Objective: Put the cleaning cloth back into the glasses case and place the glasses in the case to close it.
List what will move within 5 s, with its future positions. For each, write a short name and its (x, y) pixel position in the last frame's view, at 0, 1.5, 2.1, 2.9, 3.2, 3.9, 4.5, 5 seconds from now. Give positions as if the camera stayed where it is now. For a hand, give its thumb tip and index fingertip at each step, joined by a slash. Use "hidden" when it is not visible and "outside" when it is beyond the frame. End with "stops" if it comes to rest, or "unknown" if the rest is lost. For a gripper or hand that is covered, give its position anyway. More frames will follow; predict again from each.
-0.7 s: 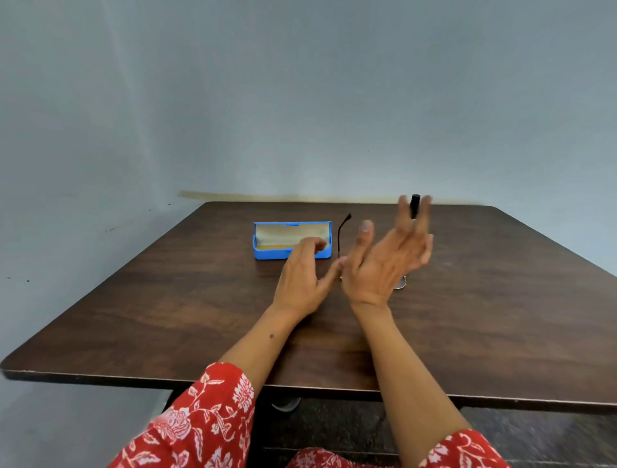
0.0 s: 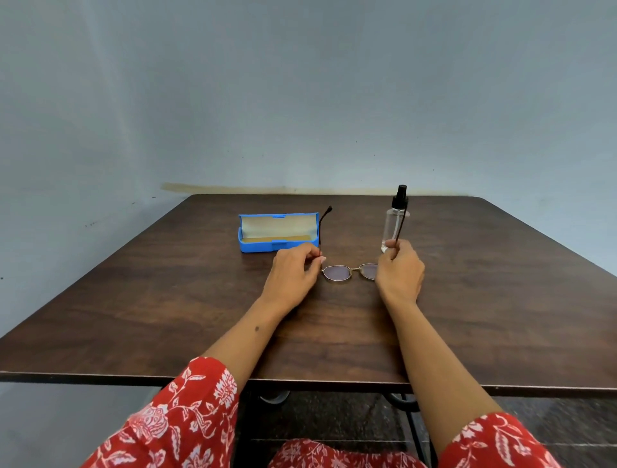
thin metal-framed eyeglasses: (356, 269) (336, 270) (325, 262) (298, 240) (286, 229) (280, 236) (287, 237) (287, 237)
blue plastic glasses case: (279, 234) (279, 234) (279, 234) (279, 234) (279, 234) (279, 234) (281, 232) (291, 232)
left hand: (323, 257)/(320, 256) (309, 263)/(306, 250) (299, 252)/(289, 245) (264, 239)/(267, 240) (254, 232)/(252, 229) (246, 232)/(244, 230) (250, 225)/(242, 221) (248, 201)/(256, 218)
right hand: (397, 250)/(390, 243) (362, 261)/(350, 257) (354, 257)/(355, 254) (333, 247)/(330, 246) (319, 227)/(318, 227) (309, 230)/(310, 230) (322, 211)/(335, 214) (324, 204)/(323, 214)

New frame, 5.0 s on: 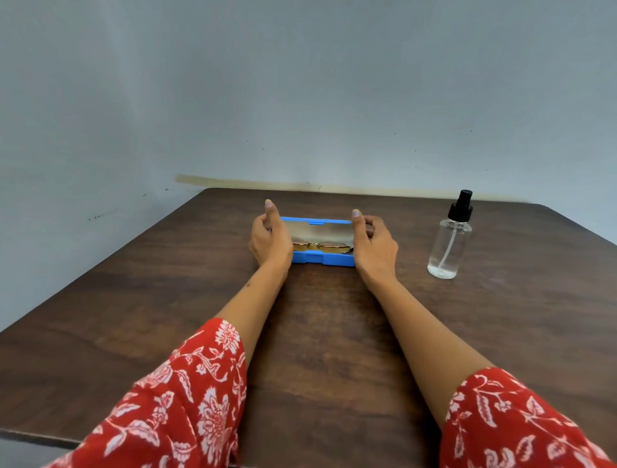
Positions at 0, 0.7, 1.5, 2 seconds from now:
blue plastic glasses case: (316, 242) (342, 253) (347, 256) (349, 258)
left hand: (264, 201)/(273, 221) (324, 232)/(300, 229) (328, 246)/(309, 231) (328, 236)/(302, 224)
right hand: (358, 209)/(355, 220) (390, 233)/(383, 237) (364, 246)/(395, 235) (427, 230)/(489, 234)

